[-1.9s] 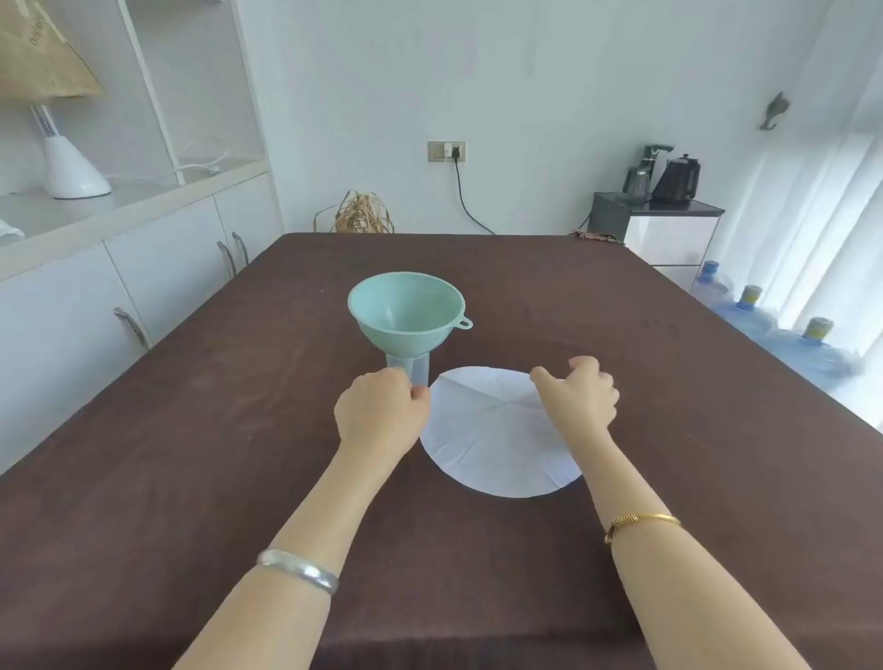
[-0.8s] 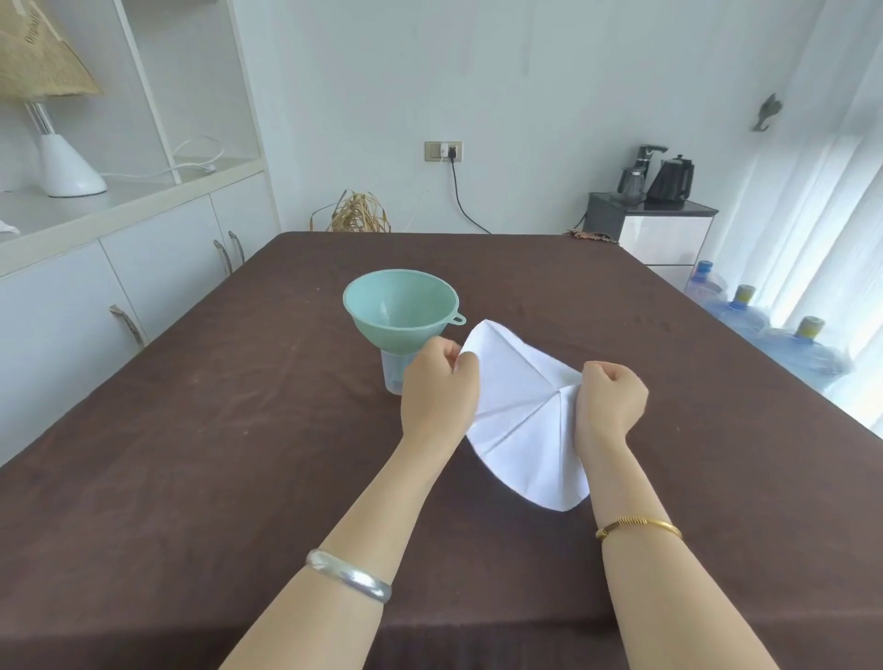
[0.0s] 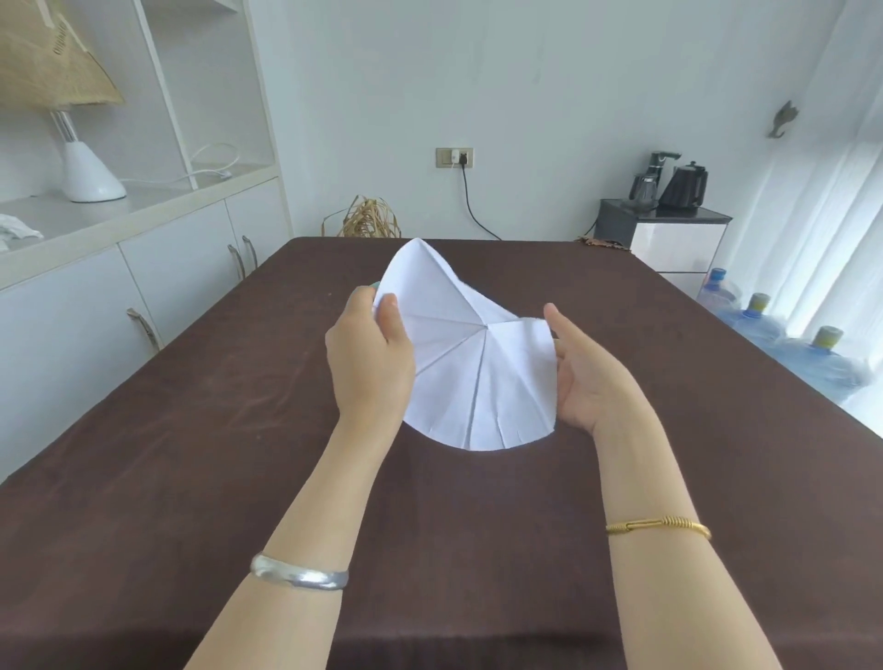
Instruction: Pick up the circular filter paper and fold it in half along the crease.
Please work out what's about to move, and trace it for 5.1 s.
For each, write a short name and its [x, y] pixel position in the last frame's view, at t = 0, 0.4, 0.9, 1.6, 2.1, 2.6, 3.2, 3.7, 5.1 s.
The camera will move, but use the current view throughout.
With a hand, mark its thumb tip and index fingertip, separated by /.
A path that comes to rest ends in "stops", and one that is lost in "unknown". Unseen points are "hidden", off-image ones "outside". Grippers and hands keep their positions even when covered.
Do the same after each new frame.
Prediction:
white circular filter paper: [469, 352] [456, 348] [449, 344] [439, 339] [447, 320] [404, 286] [438, 377] [434, 372] [404, 335]
left hand: [379, 290]/[390, 310] [365, 290]/[338, 337] [363, 296]/[344, 342] [356, 301]/[331, 340] [428, 294]/[452, 283] [400, 278]/[427, 282] [425, 326]/[450, 335] [444, 328]/[415, 340] [366, 280]/[348, 332]
right hand: [533, 311]/[507, 333] [515, 301]/[511, 303] [521, 299]/[521, 312] [501, 315]/[499, 328] [499, 288]/[506, 318] [391, 350]/[397, 332] [472, 279]/[494, 327] [475, 265]/[485, 315] [441, 332]/[452, 378]

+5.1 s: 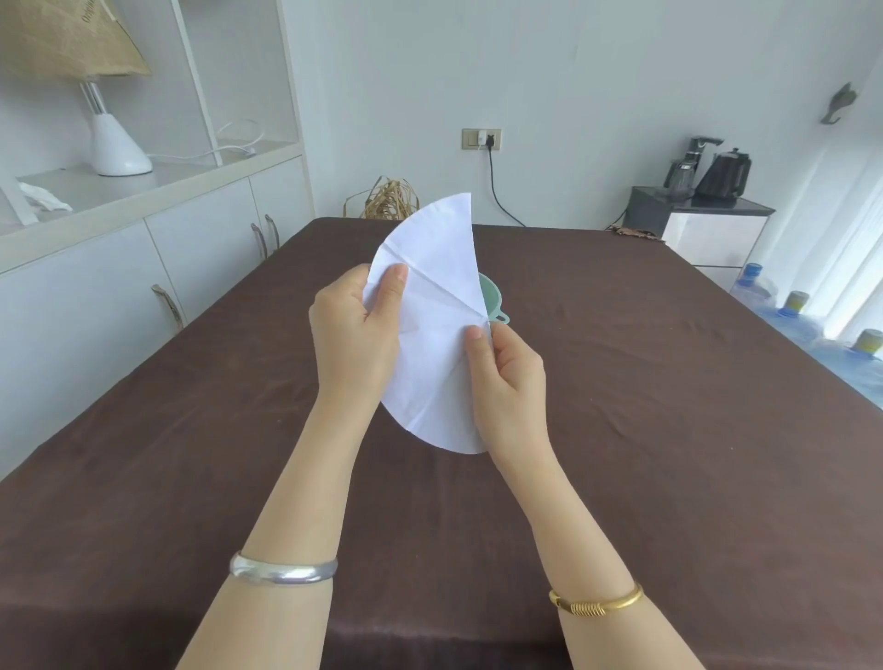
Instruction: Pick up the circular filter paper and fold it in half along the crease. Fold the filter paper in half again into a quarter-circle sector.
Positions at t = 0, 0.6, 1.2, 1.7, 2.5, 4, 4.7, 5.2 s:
white circular filter paper: [433, 323] [469, 329] [485, 320] [492, 329] [457, 335] [454, 306] [456, 317] [466, 348]
left hand: [395, 264]/[375, 318] [441, 278]/[444, 282] [477, 310]/[460, 273] [460, 303]/[448, 298] [424, 275]/[414, 268] [432, 300]/[446, 315] [443, 317]/[450, 322] [427, 337]/[463, 321]
right hand: [472, 322]/[483, 371] [518, 293]/[530, 346] [520, 293]/[534, 299] [518, 292]/[535, 296] [506, 297]/[494, 323] [486, 310]/[490, 309] [482, 307]/[480, 308] [502, 332]/[501, 329]

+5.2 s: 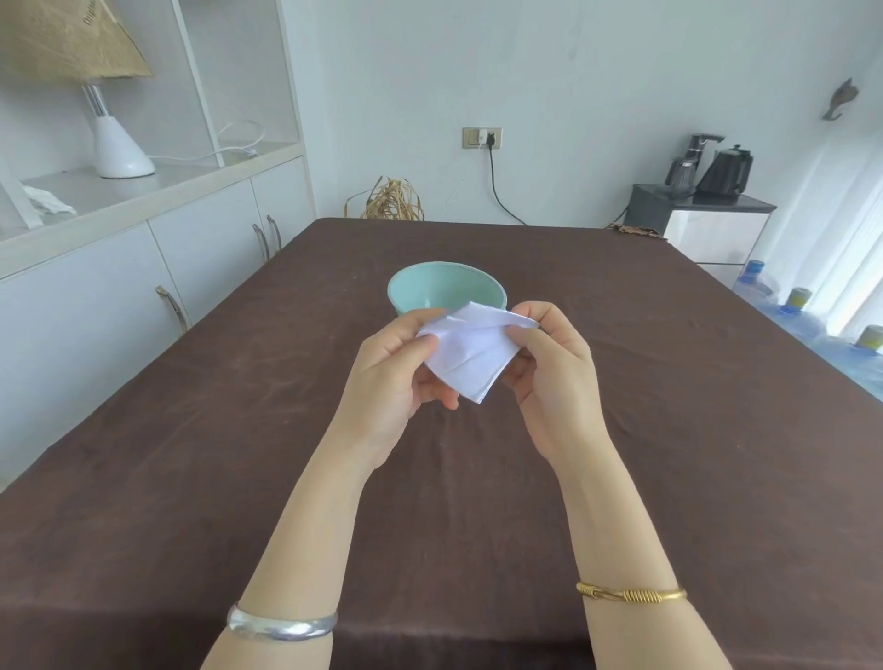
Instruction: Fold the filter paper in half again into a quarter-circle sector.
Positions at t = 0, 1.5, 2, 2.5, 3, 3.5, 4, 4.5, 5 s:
white circular filter paper: [473, 348] [481, 381] [496, 375] [484, 349] [468, 330] [465, 328] [470, 333] [488, 332] [493, 323]
left hand: [435, 337]/[470, 321] [490, 309]/[467, 339] [484, 321]/[461, 355] [443, 312]/[441, 354] [420, 302]/[423, 344] [428, 310]/[429, 303] [460, 314]/[455, 317] [438, 325]/[461, 319] [489, 325]/[468, 319]
right hand: [509, 332]/[508, 329] [502, 307]/[496, 341] [538, 298]/[521, 338] [513, 314]/[508, 354] [489, 330]/[482, 375] [481, 347]/[490, 390] [471, 345]/[504, 390] [508, 347]/[496, 350] [497, 345]/[479, 335]

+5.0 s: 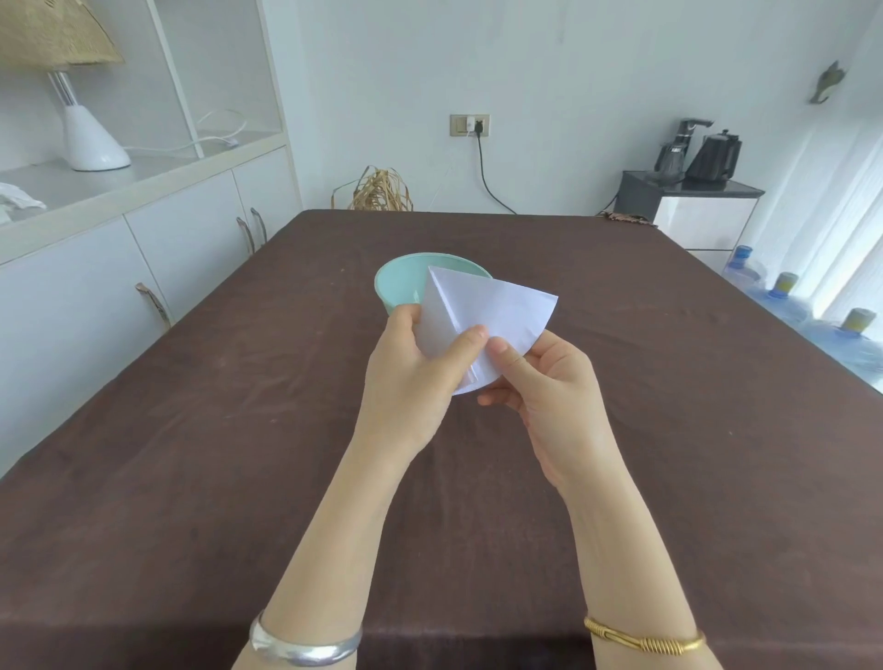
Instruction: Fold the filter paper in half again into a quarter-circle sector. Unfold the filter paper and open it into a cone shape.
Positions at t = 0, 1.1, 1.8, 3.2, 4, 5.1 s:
white circular filter paper: [483, 315] [481, 355] [485, 323] [464, 366] [465, 408] [450, 401]
left hand: [479, 317]/[458, 312] [448, 290]/[441, 321] [467, 293]/[435, 268] [361, 300]/[340, 351] [381, 321]/[338, 370] [379, 316]/[342, 359]
right hand: [487, 338]/[469, 328] [532, 286]/[516, 310] [477, 342]/[470, 343] [547, 316]/[545, 334] [539, 333]/[534, 351] [504, 367]/[505, 354]

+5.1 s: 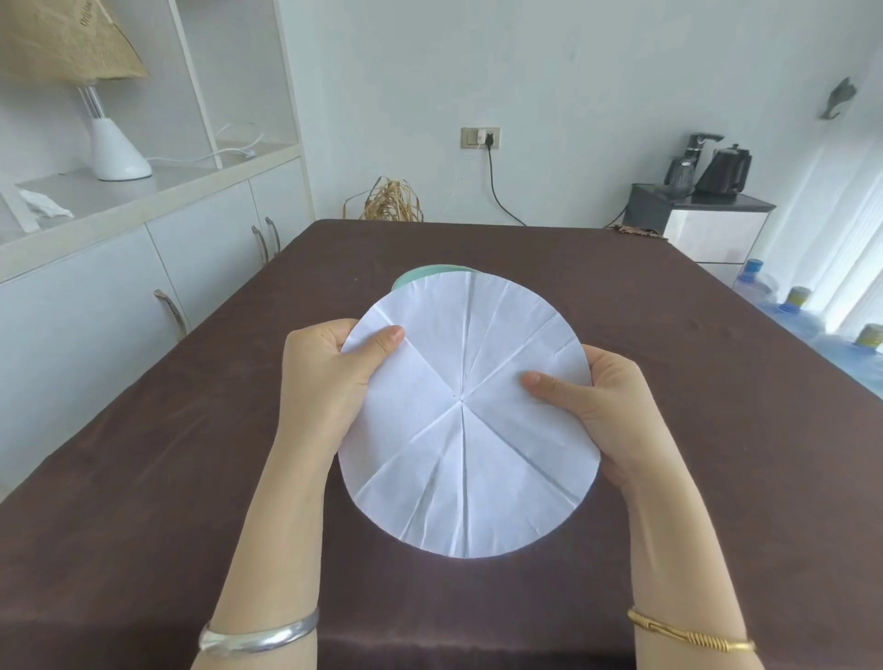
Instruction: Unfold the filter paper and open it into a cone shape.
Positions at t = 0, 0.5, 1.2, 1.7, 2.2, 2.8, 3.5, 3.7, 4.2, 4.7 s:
white circular filter paper: [466, 412] [469, 459] [477, 443] [476, 445] [481, 447] [484, 436] [485, 426] [485, 421] [481, 413] [476, 411]
left hand: [398, 327]/[360, 368] [444, 353]/[419, 367] [469, 365]/[441, 371] [492, 361]/[482, 365] [506, 362]/[497, 297] [482, 392]/[440, 371] [476, 389]/[452, 370] [472, 392]/[432, 373] [460, 367]/[438, 366] [448, 356]/[426, 363]
right hand: [520, 379]/[520, 366] [511, 372]/[504, 376] [521, 367]/[517, 375] [494, 368]/[497, 364] [499, 380]/[499, 384] [517, 339]/[548, 371] [515, 375]/[495, 331] [506, 376]/[494, 321] [523, 384]/[507, 338] [528, 382]/[521, 380]

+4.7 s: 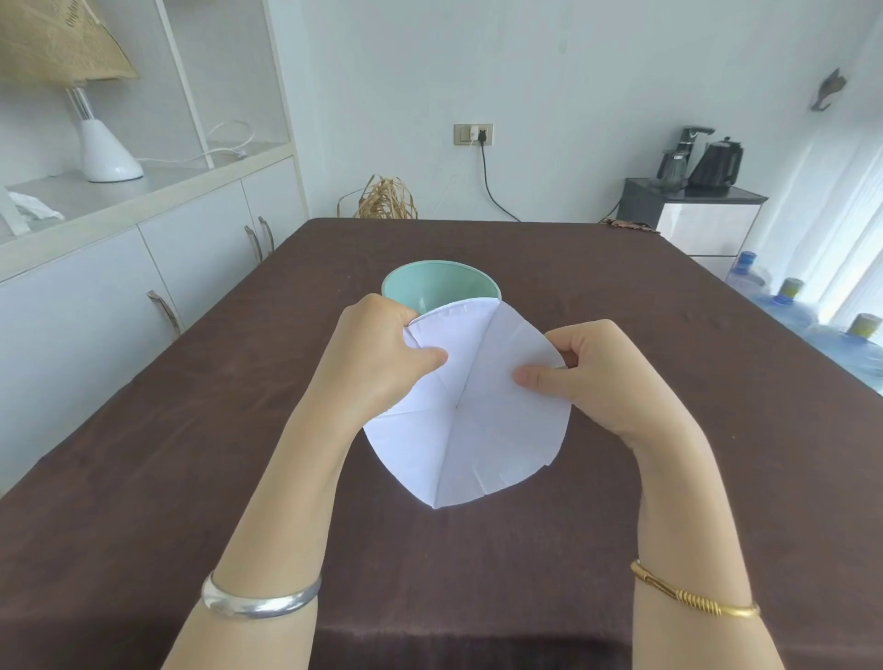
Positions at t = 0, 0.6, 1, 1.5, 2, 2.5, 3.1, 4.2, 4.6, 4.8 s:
white circular filter paper: [466, 403] [465, 404] [466, 409] [459, 432] [457, 446] [460, 464] [453, 457] [472, 325] [460, 292] [460, 272]
left hand: [438, 350]/[416, 358] [441, 352]/[416, 356] [447, 357]/[415, 362] [486, 377]/[454, 364] [480, 403]/[464, 379] [489, 369]/[476, 394] [507, 359]/[497, 382] [429, 387]/[465, 402] [452, 292]/[449, 322] [435, 313]/[412, 281]
right hand: [517, 374]/[510, 372] [509, 358]/[505, 368] [498, 356]/[497, 355] [481, 373]/[501, 385] [479, 366]/[539, 384] [473, 373]/[537, 403] [484, 376]/[549, 404] [560, 313]/[552, 331] [553, 302]/[549, 321] [546, 284]/[549, 304]

